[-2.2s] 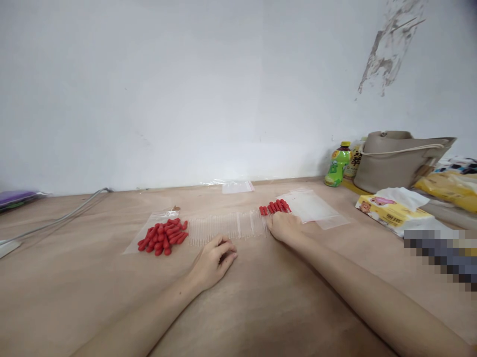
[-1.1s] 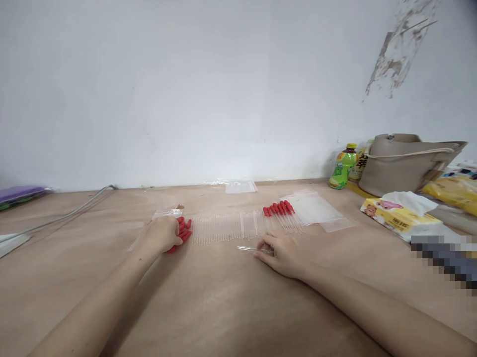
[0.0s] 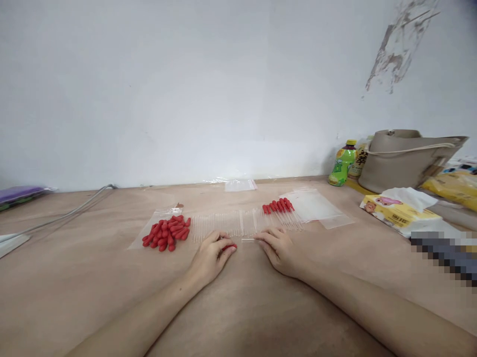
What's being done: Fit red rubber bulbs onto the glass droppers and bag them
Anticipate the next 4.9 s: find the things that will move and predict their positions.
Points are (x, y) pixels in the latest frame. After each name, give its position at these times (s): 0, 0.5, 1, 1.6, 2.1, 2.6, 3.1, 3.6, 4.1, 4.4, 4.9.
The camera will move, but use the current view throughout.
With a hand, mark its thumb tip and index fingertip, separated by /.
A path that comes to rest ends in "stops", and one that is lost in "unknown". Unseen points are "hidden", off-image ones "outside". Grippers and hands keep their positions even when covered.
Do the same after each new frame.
red rubber bulb: (232, 246) (232, 246) (237, 255) (234, 246) (234, 251) (234, 253) (233, 254) (234, 254) (277, 199) hidden hidden
clear glass dropper tube: (252, 239) (249, 245) (251, 250) (251, 245) (250, 250) (249, 252) (248, 252) (249, 256) (283, 207) hidden hidden
left hand: (233, 247)/(237, 247) (236, 249)/(238, 248) (239, 256)/(243, 259) (238, 252)/(240, 246) (239, 256)/(241, 252) (240, 257)/(242, 253) (239, 258)/(241, 253) (238, 257)/(241, 250) (239, 256)/(242, 251) (238, 256)/(242, 254) (239, 256)/(242, 256)
right hand: (262, 243)/(254, 240) (259, 248)/(251, 246) (258, 248)/(249, 249) (259, 244)/(254, 245) (258, 248)/(257, 253) (255, 250)/(258, 257) (253, 251)/(256, 263) (255, 257)/(263, 268) (282, 205)/(287, 214) (281, 208)/(288, 217) (274, 213)/(275, 215)

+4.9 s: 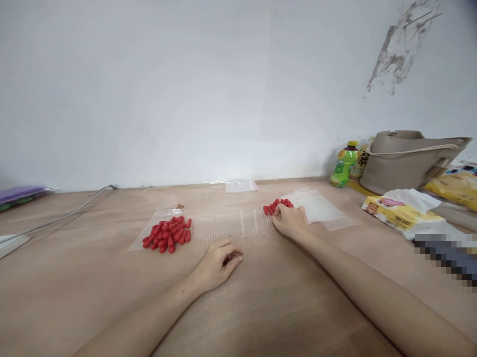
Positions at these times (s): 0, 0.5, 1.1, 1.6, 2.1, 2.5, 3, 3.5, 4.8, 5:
clear glass dropper tube: hidden (267, 222) (269, 214) (256, 221) (253, 235) (253, 236) (262, 230) (253, 242) (251, 246) (251, 248)
left hand: (240, 257)/(244, 257) (240, 257)/(244, 258) (240, 256)/(244, 257) (233, 248)/(235, 250) (192, 222)/(188, 224) (188, 220)/(183, 224) (226, 250)/(227, 252) (237, 247)/(239, 247) (239, 252)/(244, 249) (241, 255)/(245, 250)
right hand: (275, 214)/(276, 215) (274, 218)/(276, 224) (269, 211)/(274, 222) (267, 231)/(258, 225) (265, 238)/(258, 237) (264, 238)/(257, 238) (269, 233)/(267, 236) (261, 244)/(255, 244) (258, 246)/(256, 249) (258, 247)/(256, 251)

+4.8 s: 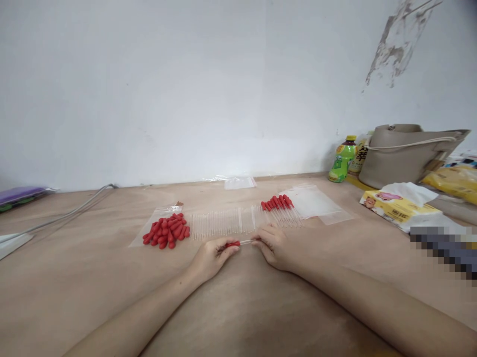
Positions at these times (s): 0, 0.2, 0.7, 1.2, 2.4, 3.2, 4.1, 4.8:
red rubber bulb: (233, 243) (234, 246) (233, 244) (270, 195) hidden hidden hidden hidden
clear glass dropper tube: (249, 241) (249, 243) (247, 243) (279, 205) hidden hidden hidden hidden
left hand: (237, 248)/(242, 244) (239, 250)/(243, 246) (238, 249)/(242, 244) (236, 248)/(239, 241) (236, 248)/(240, 248) (236, 249)/(240, 248) (187, 232)/(186, 237) (189, 221)/(192, 225)
right hand: (256, 241)/(254, 245) (255, 242)/(254, 246) (251, 243)/(250, 247) (276, 205)/(280, 215) (277, 207)/(281, 208) (268, 215)/(271, 216) (265, 231)/(259, 226) (265, 231)/(259, 227)

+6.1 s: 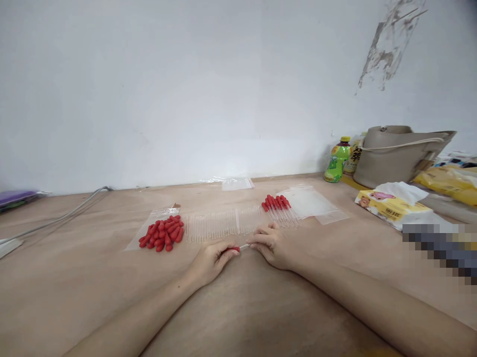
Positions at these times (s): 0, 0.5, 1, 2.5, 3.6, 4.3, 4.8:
red rubber bulb: (233, 249) (231, 248) (231, 252) (262, 205) (258, 206) stops
clear glass dropper tube: (247, 245) (248, 244) (247, 249) (269, 214) (265, 217) stops
left hand: (237, 251)/(241, 251) (237, 250)/(240, 247) (238, 254)/(240, 254) (235, 255)/(224, 264) (233, 249)/(235, 253) (179, 244)/(184, 233) (190, 231)/(194, 221)
right hand: (255, 244)/(248, 246) (258, 245)/(252, 245) (253, 249)/(252, 255) (263, 211)/(268, 218) (260, 229)/(252, 224) (264, 234)/(258, 234) (263, 233)/(257, 232)

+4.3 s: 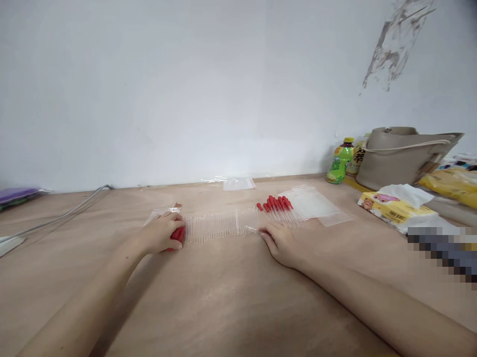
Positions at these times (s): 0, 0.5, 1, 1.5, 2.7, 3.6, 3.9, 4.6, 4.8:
red rubber bulb: hidden (190, 223) (229, 238) (229, 237) (233, 243) (234, 248) (238, 245) (263, 206) (263, 206)
clear glass dropper tube: (256, 230) (256, 229) (252, 232) (247, 236) (247, 242) (246, 248) (252, 243) (270, 214) (270, 214)
left hand: (181, 244)/(185, 232) (191, 231)/(195, 220) (229, 246)/(234, 229) (234, 241)/(236, 238) (235, 247)/(240, 242) (238, 253)/(241, 249) (236, 251)/(240, 235) (234, 251)/(240, 248) (234, 250)/(240, 249)
right hand: (265, 235)/(259, 235) (265, 234)/(258, 233) (259, 235)/(252, 234) (255, 240)/(249, 239) (256, 243)/(249, 242) (248, 249)/(246, 252) (257, 244)/(257, 246) (265, 209)/(270, 213) (262, 209)/(270, 215)

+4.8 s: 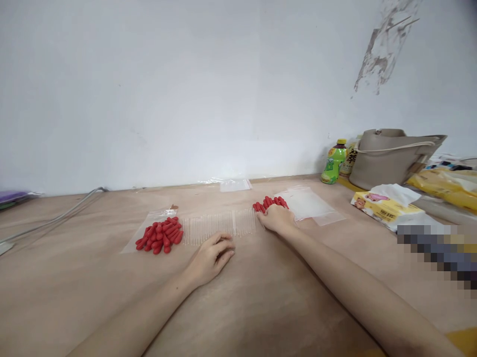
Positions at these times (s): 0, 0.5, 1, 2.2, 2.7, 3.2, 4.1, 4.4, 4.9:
red rubber bulb: hidden hidden hidden hidden (226, 247) (229, 247) (230, 250) (232, 255) (233, 248)
clear glass dropper tube: hidden hidden (250, 219) (250, 237) (249, 243) (246, 244) (246, 247) (247, 253) (248, 247)
left hand: (231, 252)/(237, 251) (231, 251)/(236, 252) (231, 251)/(237, 251) (210, 231)/(208, 234) (227, 247)/(232, 247) (232, 250)/(237, 247) (235, 253)/(240, 249) (237, 259)/(241, 256) (234, 252)/(237, 244)
right hand: (259, 210)/(266, 216) (257, 215)/(261, 220) (253, 217)/(257, 220) (259, 239)/(253, 239) (257, 245)/(255, 246) (254, 246)/(250, 247) (256, 246)/(252, 248) (255, 252)/(251, 255) (253, 248)/(253, 250)

